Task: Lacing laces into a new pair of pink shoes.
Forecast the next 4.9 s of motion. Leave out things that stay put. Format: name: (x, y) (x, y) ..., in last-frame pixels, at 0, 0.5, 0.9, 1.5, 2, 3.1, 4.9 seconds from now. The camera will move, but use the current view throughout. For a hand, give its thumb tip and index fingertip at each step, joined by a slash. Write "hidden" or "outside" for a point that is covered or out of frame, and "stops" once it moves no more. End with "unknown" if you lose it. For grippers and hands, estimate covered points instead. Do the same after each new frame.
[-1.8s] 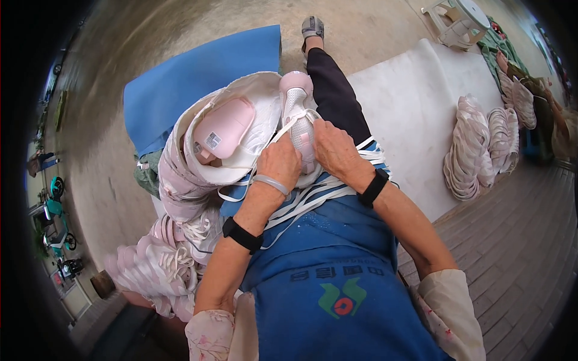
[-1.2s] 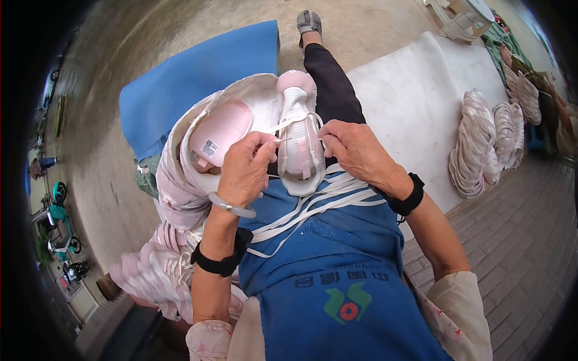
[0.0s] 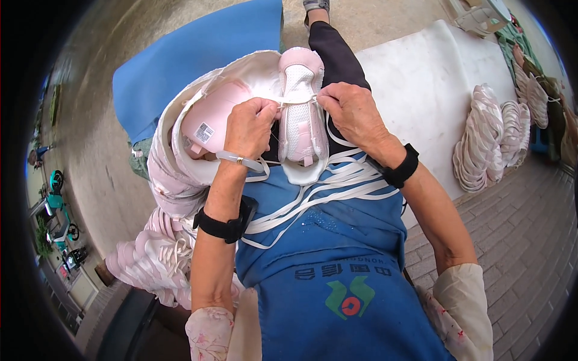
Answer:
white flat shoelace: (298, 101) (296, 102) (294, 102) (297, 101) (294, 106) (303, 103) (309, 103)
left hand: (273, 105)/(275, 113) (279, 103)/(279, 114) (274, 104)/(272, 108) (289, 119)/(273, 102) (273, 118)/(275, 106) (304, 108)/(283, 103) (287, 113)/(283, 101)
right hand: (322, 98)/(325, 98) (318, 95)/(323, 103) (316, 97)/(326, 104) (312, 117)/(325, 109) (312, 124)/(317, 113) (322, 118)/(326, 110) (297, 178)/(293, 170)

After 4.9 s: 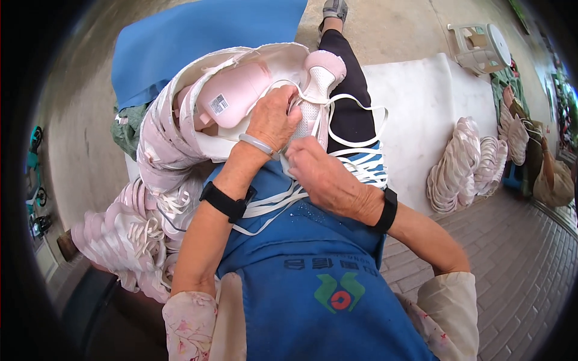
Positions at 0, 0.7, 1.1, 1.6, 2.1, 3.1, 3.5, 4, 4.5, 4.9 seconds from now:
white flat shoelace: (323, 101) (306, 97) (307, 98) (325, 105) (326, 100) (337, 109) (328, 100) (321, 101) (319, 104) (325, 105)
left hand: (296, 106)/(294, 94) (293, 102)/(294, 95) (291, 104)/(290, 101) (298, 113)/(298, 98) (329, 81)/(314, 62) (320, 74)/(297, 55) (302, 86)/(293, 76) (300, 102)/(296, 98) (297, 103)/(287, 109) (317, 71)/(311, 47)
right hand: (300, 167)/(298, 159) (303, 105)/(316, 105) (301, 112)/(311, 111) (337, 129)/(348, 136) (311, 107)/(319, 132) (430, 150)/(424, 154) (324, 125)/(328, 111) (313, 126)/(318, 121) (310, 138)/(317, 137) (338, 121)/(344, 115)

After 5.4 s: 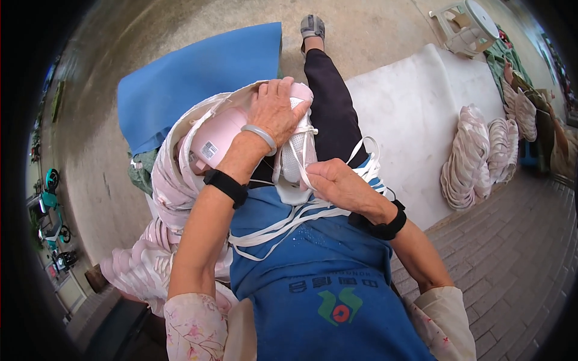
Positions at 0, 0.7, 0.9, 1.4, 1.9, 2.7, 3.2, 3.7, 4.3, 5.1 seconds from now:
white flat shoelace: (303, 144) (294, 152) (294, 146) (293, 142) (294, 147) (290, 144) (293, 149) (290, 151) stops
left hand: (306, 104)/(289, 78) (301, 152)/(302, 163) (300, 152)/(301, 158) (291, 163)/(288, 165) (294, 175)/(293, 174) (298, 185)/(291, 185) (287, 181)/(280, 185) (281, 187)/(271, 187) (289, 193)/(280, 192) (283, 185)/(274, 185)
right hand: (307, 173)/(308, 183) (309, 205)/(317, 205) (311, 177)/(321, 165) (317, 156)/(319, 148) (316, 132)/(317, 130) (307, 131)/(315, 131) (314, 130)/(319, 136) (311, 134)/(316, 138) (306, 130)/(314, 132) (308, 130)/(314, 133)

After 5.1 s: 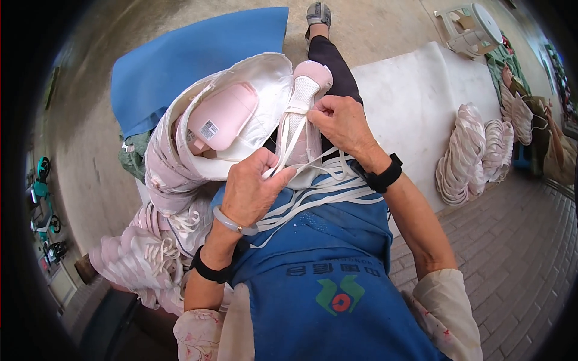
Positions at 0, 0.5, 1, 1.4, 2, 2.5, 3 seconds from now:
white flat shoelace: (292, 132) (291, 136) (274, 128) (284, 135) (281, 135) (292, 134) (308, 141)
left hand: (286, 168)/(276, 168) (284, 169)/(280, 173) (233, 159)/(234, 149) (272, 173)/(264, 173) (266, 182)/(255, 189) (292, 182)/(283, 189) (313, 186)/(308, 186)
right hand: (313, 113)/(319, 116) (314, 113)/(314, 119) (308, 108)/(312, 112) (309, 113)/(312, 117) (303, 117)/(307, 123) (313, 112)/(319, 106) (321, 126)/(322, 118)

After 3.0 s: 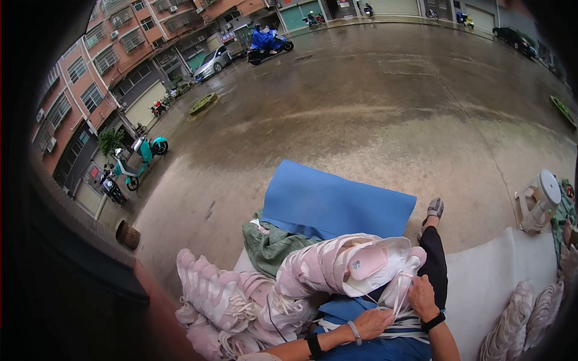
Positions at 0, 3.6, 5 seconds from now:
white flat shoelace: (400, 293) (476, 246) outside
left hand: (393, 319)/(388, 320) (425, 269)/(434, 280) (292, 237)/(301, 200)

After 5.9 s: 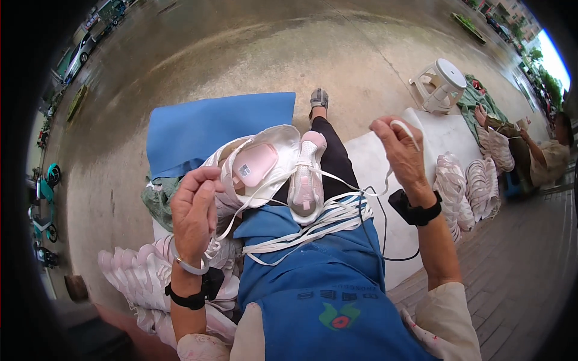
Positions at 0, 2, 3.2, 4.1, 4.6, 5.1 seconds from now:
left hand: (208, 182)/(216, 171) (298, 168)/(295, 166) (298, 168)/(295, 165) (296, 164)/(294, 163) (284, 166)/(281, 165) (300, 162)/(291, 161)
right hand: (376, 125)/(373, 128) (312, 182)/(320, 175) (312, 164)/(317, 164) (309, 170)/(313, 170) (311, 172)/(315, 169) (308, 168)/(313, 166)

